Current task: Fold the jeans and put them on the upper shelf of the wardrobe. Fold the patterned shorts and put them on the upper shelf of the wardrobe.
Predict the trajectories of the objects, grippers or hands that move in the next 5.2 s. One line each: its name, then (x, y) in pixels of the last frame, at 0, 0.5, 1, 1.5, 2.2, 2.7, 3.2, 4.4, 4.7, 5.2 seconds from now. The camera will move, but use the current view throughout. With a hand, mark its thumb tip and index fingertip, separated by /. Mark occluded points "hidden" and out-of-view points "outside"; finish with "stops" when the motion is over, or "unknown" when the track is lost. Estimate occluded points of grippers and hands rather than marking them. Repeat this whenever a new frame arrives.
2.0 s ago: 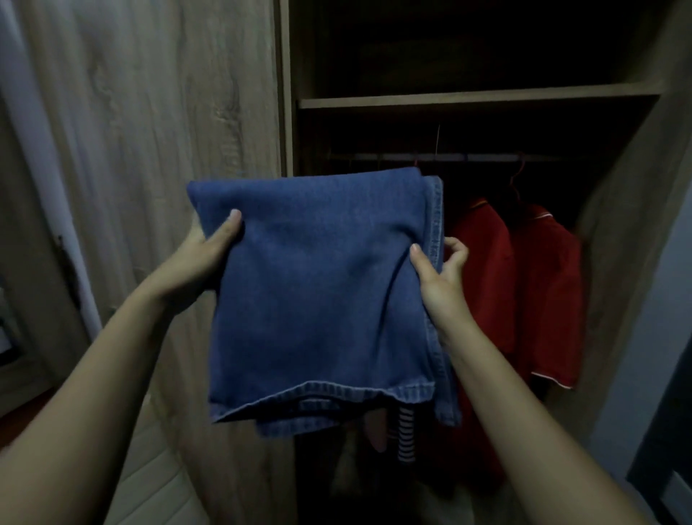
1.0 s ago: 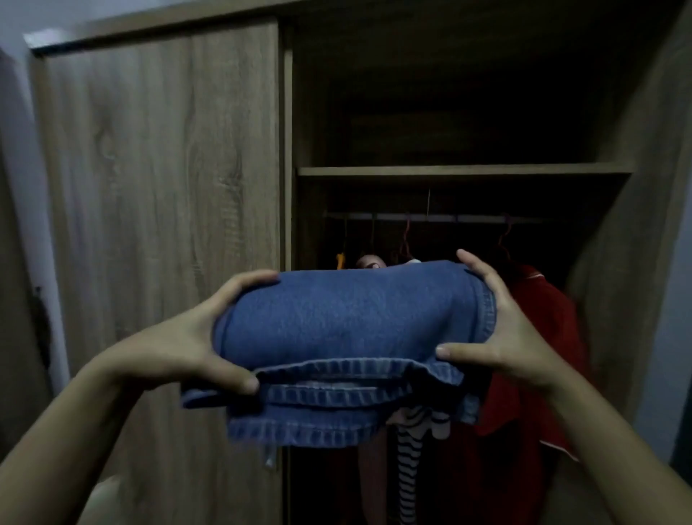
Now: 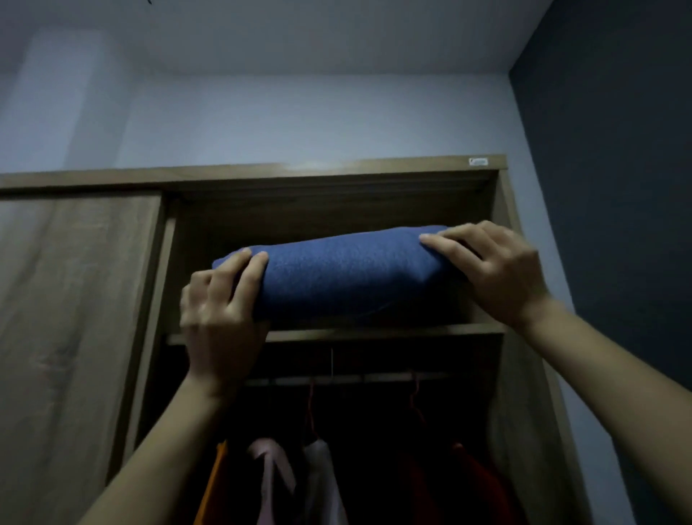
folded blue jeans: (341, 273) (381, 307) (394, 306) (416, 309) (412, 314) hidden hidden hidden hidden hidden
left hand: (262, 294)/(256, 250) (325, 319)/(338, 284) (367, 313)/(353, 284) (387, 320)/(366, 285) outside/(170, 486) unknown
right hand: (447, 246)/(428, 226) (440, 313)/(416, 287) (393, 305)/(395, 288) (427, 308)/(429, 292) (213, 504)/(237, 441) unknown

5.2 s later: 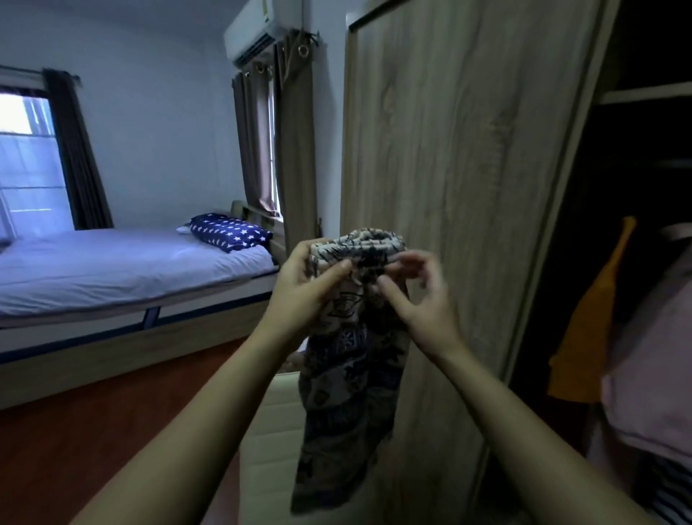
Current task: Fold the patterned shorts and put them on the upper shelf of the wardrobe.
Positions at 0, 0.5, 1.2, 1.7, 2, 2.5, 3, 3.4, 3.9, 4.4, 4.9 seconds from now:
patterned shorts: (351, 357) (363, 407) (378, 413) (321, 445) (274, 500) outside outside outside outside outside outside
left hand: (349, 268)/(341, 248) (333, 319)/(349, 283) (411, 316)/(375, 309) (243, 350)/(238, 343) (215, 465)/(207, 469) outside outside outside outside outside outside
right hand: (384, 277)/(402, 258) (387, 345)/(389, 312) (402, 355)/(413, 309) (405, 432)/(397, 423) (385, 520)/(383, 506) outside outside outside outside outside outside

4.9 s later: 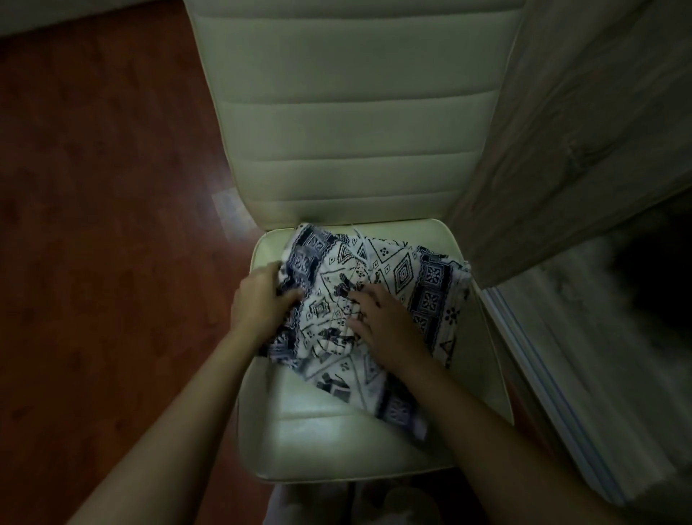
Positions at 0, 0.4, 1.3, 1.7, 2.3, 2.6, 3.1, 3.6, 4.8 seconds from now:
patterned shorts: (362, 314) (350, 304) (366, 321) (367, 329) (351, 334) (358, 322) (363, 327) (367, 325) hidden
left hand: (306, 289)/(285, 268) (337, 325)/(365, 307) (278, 322)/(278, 340) (292, 300)/(276, 310) (270, 255)/(268, 271) (273, 249)/(267, 268) (282, 305)/(278, 323) (306, 311)/(282, 315) unknown
right hand: (348, 317)/(349, 293) (442, 249)/(380, 269) (446, 268)/(444, 282) (439, 295)/(434, 295) (433, 293)/(444, 304) (453, 283)/(447, 296) (440, 319)/(436, 321) (408, 321)/(442, 304) unknown

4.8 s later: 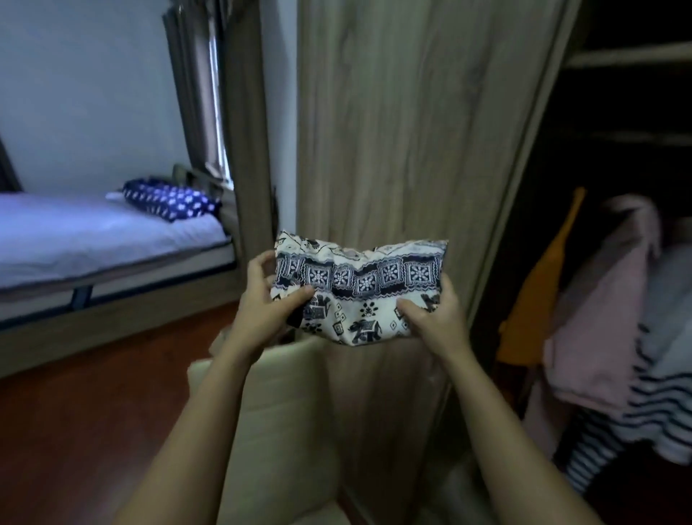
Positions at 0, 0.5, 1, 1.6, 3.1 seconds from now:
patterned shorts: (360, 287) (601, 85) outside outside outside
left hand: (315, 290)/(283, 256) (526, 133)/(490, 48) outside outside outside
right hand: (397, 301)/(415, 278) outside outside unknown

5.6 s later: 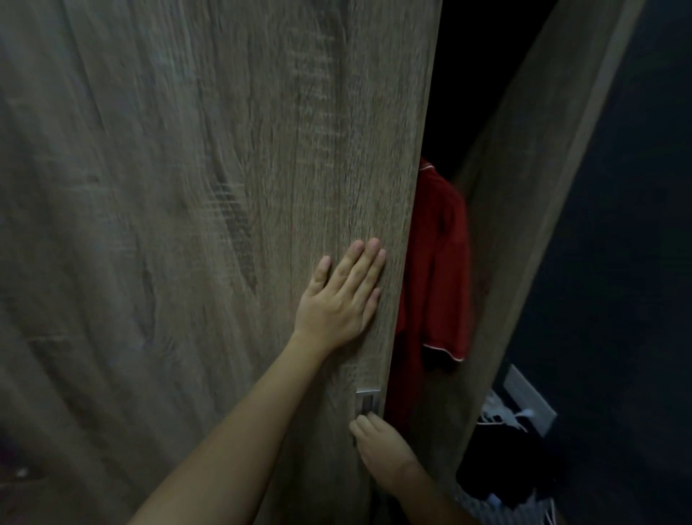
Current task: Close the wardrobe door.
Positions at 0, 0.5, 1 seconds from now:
wooden sliding wardrobe door: (216, 260) (353, 254) (363, 251)
left hand: (378, 287)/(380, 247) (471, 284)/(482, 246) (485, 282)/(498, 246)

